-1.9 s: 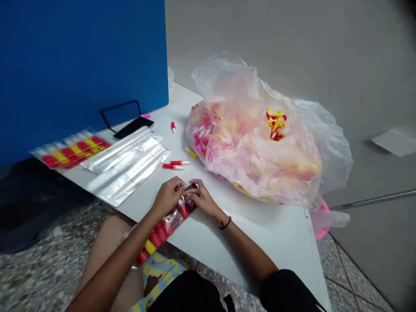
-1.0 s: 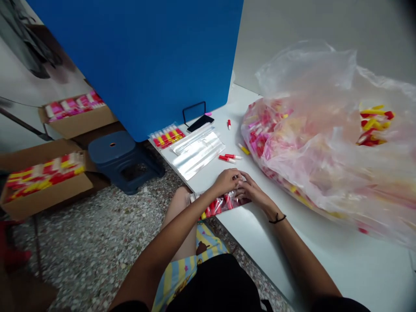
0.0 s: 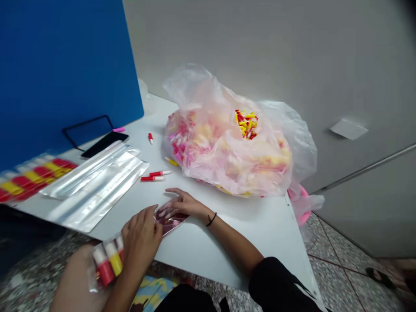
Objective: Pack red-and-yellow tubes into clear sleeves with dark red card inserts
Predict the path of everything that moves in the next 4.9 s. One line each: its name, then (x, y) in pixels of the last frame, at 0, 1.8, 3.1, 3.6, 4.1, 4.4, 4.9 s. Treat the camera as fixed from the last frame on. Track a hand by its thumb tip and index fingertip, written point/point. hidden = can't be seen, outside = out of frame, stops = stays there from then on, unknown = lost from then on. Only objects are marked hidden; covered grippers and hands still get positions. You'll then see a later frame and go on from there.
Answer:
clear sleeve of red and yellow tubes: (133, 244) hidden (142, 234) (143, 231) (146, 230) stops
dark red card insert: (159, 227) hidden (162, 221) stops
red tube with white tip: (151, 179) (214, 202) (179, 218) (188, 212) stops
right hand: (165, 207)/(164, 193) (208, 204)/(207, 198) (183, 214)/(180, 211) (196, 215)/(190, 210) (187, 208)/(186, 197) (186, 204)/(185, 203) (182, 204)/(181, 200)

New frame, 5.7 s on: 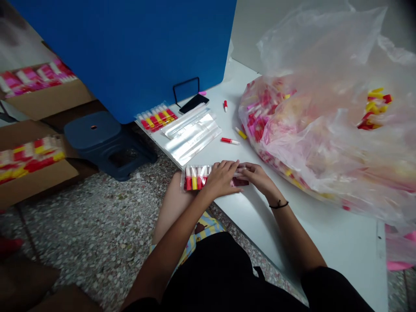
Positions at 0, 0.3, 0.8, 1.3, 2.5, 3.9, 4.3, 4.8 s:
clear sleeve of red and yellow tubes: (211, 177) (209, 178) (209, 180) (209, 181) (195, 238) (192, 258) (202, 266) (181, 255)
dark red card insert: (228, 177) (223, 176) (224, 177) (225, 177) (193, 210) (209, 222) (216, 217) (236, 141)
left hand: (243, 188)/(241, 162) (234, 163)/(229, 147) (222, 168)/(222, 159) (192, 179)/(186, 166) (197, 241)/(201, 219) (189, 255)/(193, 235) (203, 268)/(199, 242) (175, 260)/(177, 237)
right hand: (236, 171)/(233, 167) (229, 167)/(224, 163) (229, 176)/(220, 168) (229, 182)/(217, 171) (198, 186)/(197, 174) (211, 208)/(217, 199) (214, 197)/(222, 195) (261, 136)/(271, 136)

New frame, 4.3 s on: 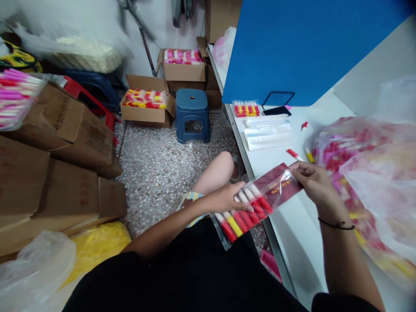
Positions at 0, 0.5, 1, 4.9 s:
clear sleeve of red and yellow tubes: (250, 208) (231, 195) (237, 188) (245, 168)
dark red card insert: (273, 188) (310, 152) (315, 136) (312, 131)
left hand: (255, 207)/(252, 194) (231, 193)/(230, 185) (237, 183)/(235, 177) (219, 146)/(220, 145)
right hand: (284, 171)/(287, 176) (345, 157)/(358, 162) (305, 153)/(332, 144) (253, 157)/(252, 151)

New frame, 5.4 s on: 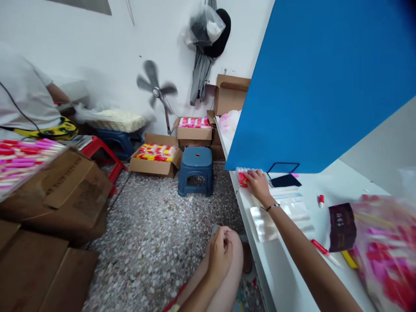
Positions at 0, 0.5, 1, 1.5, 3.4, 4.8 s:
dark red card insert: (342, 227) (342, 227) (342, 227) (342, 227) (342, 227) outside
clear plastic sleeve: (281, 223) (281, 223) (284, 216) (284, 217) outside (297, 274)
left hand: (229, 241)/(231, 234) (233, 241)/(237, 235) (293, 237)/(293, 215) (290, 238)/(287, 214) (312, 268)/(293, 223) (326, 294)/(315, 267)
right hand: (248, 179)/(243, 173) (282, 211)/(277, 200) (305, 216)/(308, 213) (305, 213)/(307, 211) outside outside

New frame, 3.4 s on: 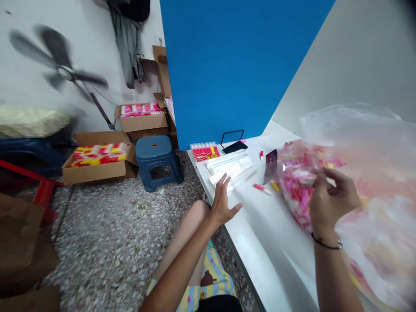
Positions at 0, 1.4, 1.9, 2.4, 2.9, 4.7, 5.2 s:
dark red card insert: (270, 166) (288, 213) (354, 275) (352, 263) outside hidden (309, 245)
clear plastic sleeve: (299, 169) (241, 213) (245, 217) (231, 235) (243, 251) (233, 254) (228, 255)
left hand: (243, 203)/(231, 177) (260, 217)/(254, 203) (257, 214)/(257, 215) (248, 219)/(242, 228) (258, 228)/(253, 233) (258, 249)/(257, 228) (261, 252)/(256, 236)
right hand: (322, 174)/(324, 169) (322, 238)/(324, 233) outside outside (272, 251)/(269, 249) unknown

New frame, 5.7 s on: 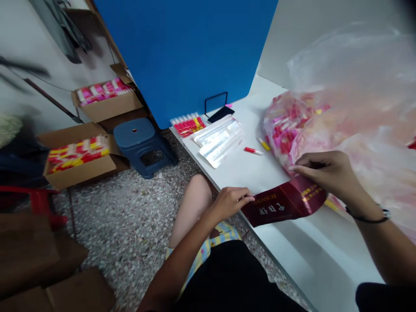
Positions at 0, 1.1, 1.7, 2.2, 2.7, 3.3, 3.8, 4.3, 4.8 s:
dark red card insert: (286, 202) (238, 192) stops
clear plastic sleeve: (231, 217) (236, 192) (235, 191) (236, 190) stops
red tube with white tip: (253, 151) (253, 151) (262, 147) (286, 182) (284, 183) (279, 195) (279, 181) (270, 189) (270, 190)
left hand: (254, 199)/(253, 202) (259, 179)/(256, 182) (262, 204)/(258, 176) (257, 190)/(257, 188) (253, 185)/(255, 188) stops
right hand: (289, 170)/(299, 176) (269, 183)/(268, 188) (258, 151)/(259, 145) (285, 182)/(292, 176) (284, 185)/(290, 191) (277, 192)/(284, 197) (280, 177)/(281, 168) (272, 184)/(269, 179) (272, 180)/(268, 181)

